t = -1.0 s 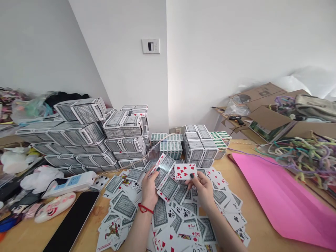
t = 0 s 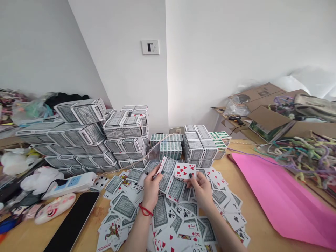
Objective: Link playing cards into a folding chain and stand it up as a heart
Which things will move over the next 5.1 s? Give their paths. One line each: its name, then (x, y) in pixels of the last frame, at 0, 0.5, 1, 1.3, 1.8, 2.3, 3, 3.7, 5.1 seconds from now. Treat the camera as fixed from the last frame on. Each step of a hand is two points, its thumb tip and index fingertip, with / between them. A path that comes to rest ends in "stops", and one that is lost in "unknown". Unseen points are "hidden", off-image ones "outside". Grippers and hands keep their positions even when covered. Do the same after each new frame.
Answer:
linked playing card chain with red pips: (171, 179) (173, 180) (173, 183) (175, 185) (177, 187) (178, 189) (180, 191) (183, 193) (183, 191)
red hearts playing card: (185, 171) (185, 170) (183, 174) (182, 178) (184, 180) (184, 180) hidden hidden hidden
left hand: (162, 173)/(160, 165) (164, 174)/(162, 166) (163, 173)/(163, 168) (166, 175)/(166, 170) (167, 176)/(168, 170) (168, 176)/(169, 170) (171, 177)/(172, 172) (176, 179)/(177, 173) (173, 178)/(175, 172)
right hand: (192, 175)/(190, 176) (191, 175)/(188, 175) (190, 175)/(190, 176) (187, 177)/(190, 182) (186, 178)/(189, 183) (185, 178)/(189, 184) (183, 182)/(183, 184) (188, 176)/(192, 189) (189, 173)/(189, 184)

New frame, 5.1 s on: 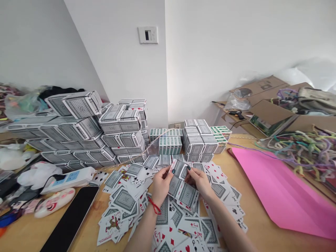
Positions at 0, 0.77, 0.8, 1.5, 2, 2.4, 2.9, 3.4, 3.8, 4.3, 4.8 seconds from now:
linked playing card chain with red pips: (182, 185) (183, 186) (183, 187) (185, 190) (176, 181) (174, 171) (182, 164) (210, 138) stops
grey-backed playing card: hidden hidden hidden hidden hidden hidden hidden (184, 175) (184, 175) (183, 176) (187, 168)
left hand: (173, 172)/(174, 167) (174, 173)/(175, 166) (174, 173)/(175, 166) (177, 175)/(181, 168) (164, 167)/(166, 170) (154, 164)/(158, 159) (169, 171)/(173, 165) (167, 168)/(172, 165) (165, 169)/(169, 164) (170, 174)/(174, 168) (171, 172)/(170, 181)
right hand: (188, 167)/(188, 178) (185, 171)/(184, 171) (185, 171)/(184, 171) (187, 174)/(186, 169) (188, 174)/(184, 164) (185, 175)/(182, 174) (201, 164)/(201, 166) (226, 152)/(222, 149) (209, 158)/(205, 159) (187, 183)/(184, 170) (188, 170)/(188, 169)

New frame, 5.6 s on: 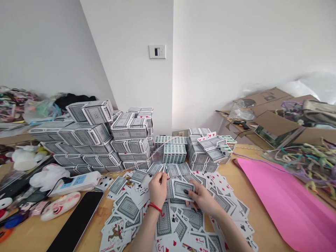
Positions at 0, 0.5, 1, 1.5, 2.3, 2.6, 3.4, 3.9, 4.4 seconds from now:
grey-backed playing card: (183, 190) (182, 192) (182, 195) (184, 184) (159, 170) (160, 169) (175, 173) stops
folded grey-backed card: (169, 189) (169, 191) (174, 193) (174, 179) (150, 174) (151, 173) (166, 174) stops
folded grey-backed card link: hidden hidden hidden hidden (182, 172) (184, 175) (193, 176) (189, 178) (188, 173)
left hand: (166, 174)/(168, 180) (167, 174)/(167, 183) (171, 177)/(171, 185) (175, 177)/(171, 171) (148, 172)/(142, 169) (150, 171)/(144, 168) (162, 173)/(160, 168) stops
right hand: (185, 190)/(188, 192) (185, 192)/(187, 192) (181, 193)/(184, 193) (190, 179)/(188, 189) (180, 188)/(175, 181) (183, 183)/(187, 169) (196, 174)/(194, 172) (194, 175)/(193, 178) (193, 177)/(194, 168)

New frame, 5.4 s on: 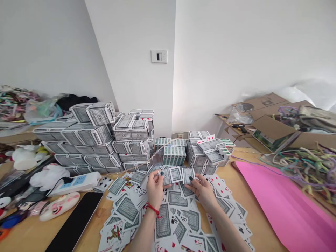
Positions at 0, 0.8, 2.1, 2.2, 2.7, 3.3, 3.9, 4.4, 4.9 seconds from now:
grey-backed playing card: (175, 174) (172, 179) (174, 180) (173, 182) (175, 187) stops
folded grey-backed card link: (188, 176) (186, 178) (186, 180) (184, 182) (184, 187) stops
left hand: (163, 173)/(161, 173) (168, 176)/(166, 174) (169, 176)/(168, 174) (168, 176)/(167, 174) (170, 179)/(171, 179) (171, 178)/(170, 175) stops
right hand: (193, 178)/(193, 176) (189, 181)/(187, 177) (183, 187)/(189, 169) (181, 189)/(183, 173) (181, 196)/(181, 180) (184, 183)/(184, 176) (184, 184)/(184, 178) (184, 186)/(184, 178) (183, 188)/(183, 179)

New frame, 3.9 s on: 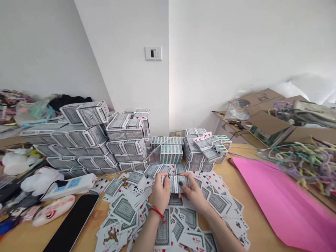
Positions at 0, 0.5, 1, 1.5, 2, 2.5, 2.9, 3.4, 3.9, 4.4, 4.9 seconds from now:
grey-backed playing card: (172, 184) (173, 185) (172, 184) (173, 185) (173, 177) (172, 174) (167, 171) (164, 171) (163, 177) (160, 176) (163, 176)
folded grey-backed card link: (182, 184) (182, 185) (182, 185) (183, 185) (184, 180) (183, 179) (176, 175) (172, 175) hidden hidden hidden
grey-backed playing card: hidden hidden hidden hidden hidden hidden hidden (187, 181) (184, 184) (188, 184) (194, 178)
left hand: (167, 177)/(168, 176) (168, 179)/(168, 177) (166, 178)/(166, 176) (167, 180)/(169, 179) (167, 176)/(163, 169) (175, 180)/(173, 189) (167, 175)/(165, 181) (166, 175)/(163, 175) (163, 175)/(168, 171) (158, 173)/(164, 167) (159, 173)/(164, 170)
right hand: (181, 183)/(181, 177) (180, 184)/(181, 177) (180, 187)/(180, 178) (180, 187)/(182, 179) (182, 183)/(185, 171) (181, 186)/(182, 172) (190, 178)/(192, 174) (185, 186)/(189, 174) (178, 194)/(183, 173) (182, 188)/(187, 171) (191, 176)/(194, 181)

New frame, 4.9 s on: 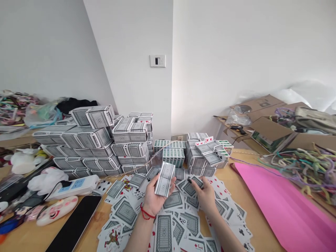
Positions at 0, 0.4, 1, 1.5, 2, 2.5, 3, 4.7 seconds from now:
grey-backed playing card: (165, 179) (168, 183) (170, 189) (169, 187) (168, 188) (166, 190) (168, 192) (171, 202)
grey-backed playing card: (196, 182) (190, 182) (191, 179) (193, 174) (188, 180) (187, 182) (181, 187) (180, 186)
left hand: (161, 176)/(166, 173) (164, 177)/(170, 176) (165, 183)/(171, 182) (165, 182)/(171, 181) (165, 183)/(167, 181) (165, 184)/(164, 182) (168, 185)/(167, 185) (176, 188)/(179, 186)
right hand: (192, 180)/(196, 185) (199, 179)/(201, 191) (201, 178)/(199, 188) (198, 178)/(197, 179) (196, 180)/(194, 184) (196, 181)/(193, 181) (190, 184)/(185, 185) (183, 190)/(177, 185)

